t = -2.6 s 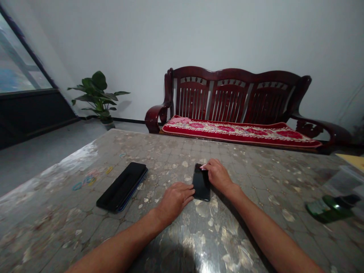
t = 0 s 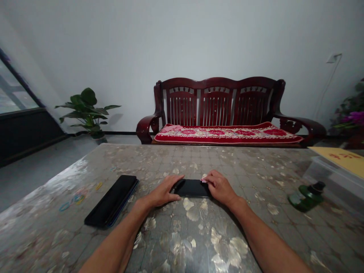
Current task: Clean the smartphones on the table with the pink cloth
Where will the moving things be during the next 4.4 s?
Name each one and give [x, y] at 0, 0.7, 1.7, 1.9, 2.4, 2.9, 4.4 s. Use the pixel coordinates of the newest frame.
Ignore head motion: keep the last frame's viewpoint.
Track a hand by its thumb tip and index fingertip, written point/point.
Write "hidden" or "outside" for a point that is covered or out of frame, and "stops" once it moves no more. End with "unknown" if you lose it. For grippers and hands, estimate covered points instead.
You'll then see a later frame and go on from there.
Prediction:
small pink cloth: [204, 180] [202, 180] [195, 187] [190, 191] [195, 188] [200, 181] [185, 180]
left hand: [181, 198]/[184, 177] [182, 198]/[182, 171] [185, 194]/[185, 173] [186, 194]/[185, 172] [185, 195]/[185, 172] [185, 196]/[185, 171] [187, 198]/[184, 166]
right hand: [209, 181]/[202, 183] [208, 183]/[199, 184] [201, 189]/[193, 189] [196, 193]/[190, 195] [201, 190]/[194, 191] [205, 183]/[198, 183] [187, 185]/[183, 184]

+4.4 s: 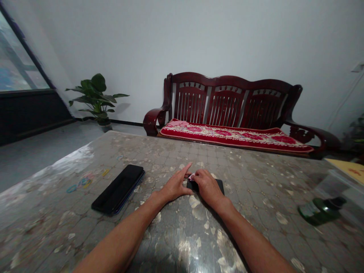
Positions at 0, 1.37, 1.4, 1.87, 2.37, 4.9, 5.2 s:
blue-backed smartphone: [205, 185] [204, 189] [204, 189] [219, 181] [226, 172] [196, 165] [200, 167]
small pink cloth: [192, 177] [213, 171] [213, 171] [220, 167] [225, 167] [218, 161] [233, 156]
left hand: [193, 195]/[191, 163] [196, 201]/[197, 181] [199, 199]/[198, 180] [219, 181]/[209, 162] [239, 179]/[221, 156] [185, 156]/[197, 156] unknown
right hand: [193, 182]/[190, 181] [214, 174]/[209, 172] [214, 174]/[210, 172] [220, 168]/[216, 167] [226, 167]/[222, 168] [222, 166]/[215, 161] [232, 157]/[230, 154]

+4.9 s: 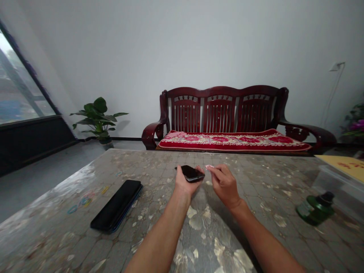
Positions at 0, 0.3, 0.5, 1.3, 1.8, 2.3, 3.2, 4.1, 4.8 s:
blue-backed smartphone: [191, 174] [195, 175] [198, 177] [200, 189] [200, 191] [200, 199] stops
small pink cloth: [209, 168] [224, 161] [227, 163] [208, 176] [208, 177] [209, 180] [199, 187] [199, 185] [195, 189]
right hand: [213, 172]/[206, 168] [223, 163]/[222, 160] [225, 162]/[224, 162] [206, 176]/[205, 175] [207, 178]/[205, 177] [210, 181]/[206, 180] [205, 187]/[197, 189] [203, 184]/[197, 187] [200, 187]/[194, 191]

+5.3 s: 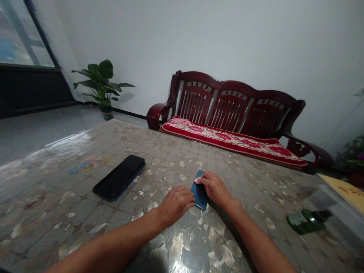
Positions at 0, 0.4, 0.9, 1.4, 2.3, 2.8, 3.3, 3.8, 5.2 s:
small pink cloth: [197, 180] [198, 184] [199, 183] [200, 183] [205, 175] [206, 174] [207, 173] [207, 180] [205, 197]
right hand: [202, 181]/[196, 182] [203, 183]/[196, 185] [205, 186]/[196, 187] [207, 186]/[198, 187] [209, 178]/[202, 179] [210, 176]/[203, 176] [211, 174]/[204, 174] [214, 180]/[206, 181] [211, 199]/[203, 200]

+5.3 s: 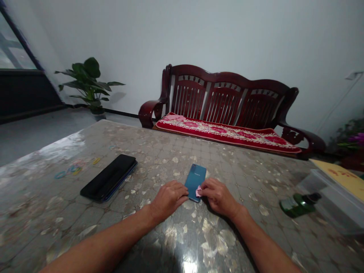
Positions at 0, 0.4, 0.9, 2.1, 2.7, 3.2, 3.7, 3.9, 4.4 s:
small pink cloth: [198, 191] [198, 194] [192, 181] [196, 185] [202, 181] [202, 183] [203, 185] [200, 190] [203, 187]
left hand: [188, 197]/[188, 197] [187, 197]/[188, 196] [188, 196]/[188, 197] [185, 175]/[198, 171] [181, 183]/[196, 172] [177, 189]/[185, 174] [179, 189]/[183, 173] stops
right hand: [205, 191]/[197, 194] [204, 193]/[198, 197] [196, 183]/[191, 185] [202, 186]/[195, 189] [210, 183]/[201, 183] [210, 184]/[200, 186] [209, 188]/[200, 189] [207, 191]/[199, 193] [211, 189]/[201, 191]

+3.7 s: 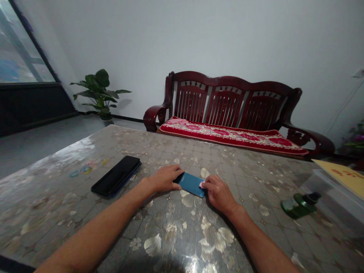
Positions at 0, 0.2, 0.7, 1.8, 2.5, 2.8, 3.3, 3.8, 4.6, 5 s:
blue-backed smartphone: [191, 184] [191, 183] [193, 182] [193, 177] [191, 177] [192, 177] [191, 176] [194, 171] [196, 172] [191, 174]
small pink cloth: [202, 185] [199, 190] [202, 186] [205, 172] [200, 171] [187, 176] [199, 171] [210, 166] [207, 163] [201, 165]
left hand: [180, 189]/[184, 174] [181, 189]/[184, 174] [181, 188]/[183, 174] [188, 181]/[182, 179] [183, 179]/[181, 182] [184, 180]/[182, 181] [182, 177]/[184, 178] [181, 174]/[184, 174] [194, 172]/[197, 168] [191, 171]/[192, 171]
right hand: [208, 188]/[199, 189] [207, 190]/[199, 193] [210, 188]/[201, 190] [214, 178]/[204, 172] [204, 175]/[197, 172] [194, 180]/[185, 176] [207, 175]/[198, 171] [208, 168]/[206, 165] [215, 169]/[204, 162] [209, 173]/[198, 165]

